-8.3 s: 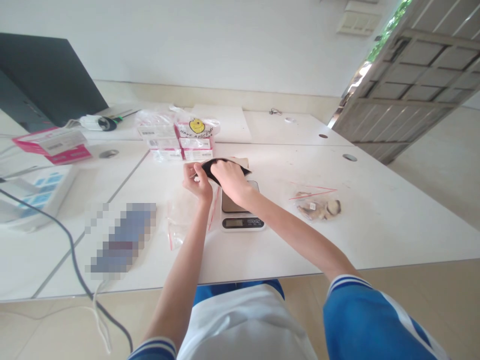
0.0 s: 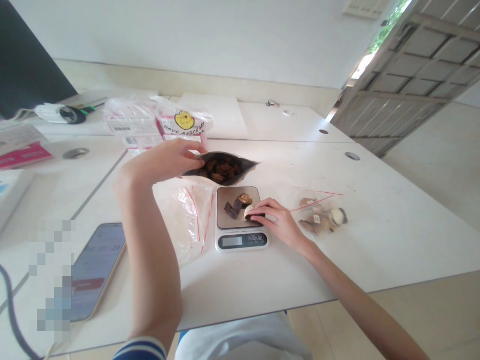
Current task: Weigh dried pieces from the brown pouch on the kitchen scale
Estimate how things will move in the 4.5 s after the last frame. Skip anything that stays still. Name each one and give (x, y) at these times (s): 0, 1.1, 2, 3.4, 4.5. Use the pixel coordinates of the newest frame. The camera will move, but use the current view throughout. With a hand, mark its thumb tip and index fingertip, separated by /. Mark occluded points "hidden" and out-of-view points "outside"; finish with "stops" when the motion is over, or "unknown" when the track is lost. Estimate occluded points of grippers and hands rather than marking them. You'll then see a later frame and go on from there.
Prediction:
brown paper pouch: (223, 168) (222, 166) (225, 171) (224, 174) (221, 150)
left hand: (205, 165)/(209, 162) (204, 166)/(206, 159) (206, 168)/(209, 166) (206, 174)/(214, 168) (196, 125)/(197, 135)
right hand: (254, 218)/(247, 216) (246, 275)/(237, 269) (268, 199)/(252, 192) (218, 180)/(214, 187) (233, 187)/(233, 187)

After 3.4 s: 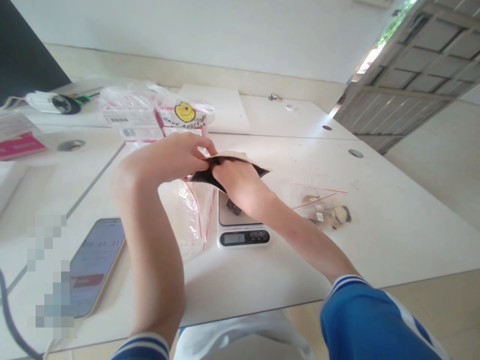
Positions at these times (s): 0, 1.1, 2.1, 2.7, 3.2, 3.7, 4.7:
brown paper pouch: (228, 169) (224, 144) (234, 162) (229, 157) (238, 177) (236, 179) (219, 138)
brown dried slices: hidden (232, 193) (231, 204) stops
dark curved dried pieces: hidden hidden hidden (282, 188) (297, 209) (318, 238) (318, 238)
left hand: (209, 169)/(217, 163) (199, 116)/(199, 127) (212, 152)/(220, 153) (203, 138)/(204, 135) (217, 175)/(225, 167) (224, 184)/(232, 173) (191, 116)/(179, 102)
right hand: (221, 176)/(216, 183) (235, 183)/(236, 183) (219, 169)/(216, 173) (276, 186)/(274, 172) (259, 200)/(238, 197) (221, 178)/(217, 179) (260, 209)/(250, 207)

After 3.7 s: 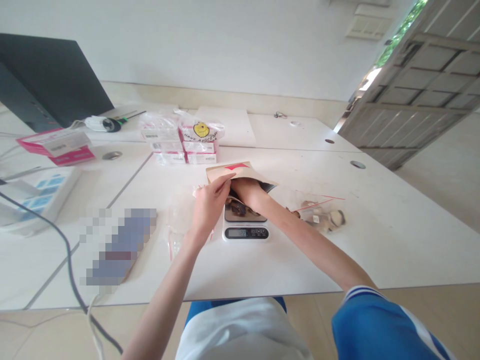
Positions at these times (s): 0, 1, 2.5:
brown paper pouch: (239, 180) (227, 149) (225, 152)
left hand: (229, 183)/(236, 176) (207, 133)/(199, 124) (212, 129)/(204, 122)
right hand: (228, 182)/(224, 183) (259, 208)/(251, 206) (226, 143)/(223, 132)

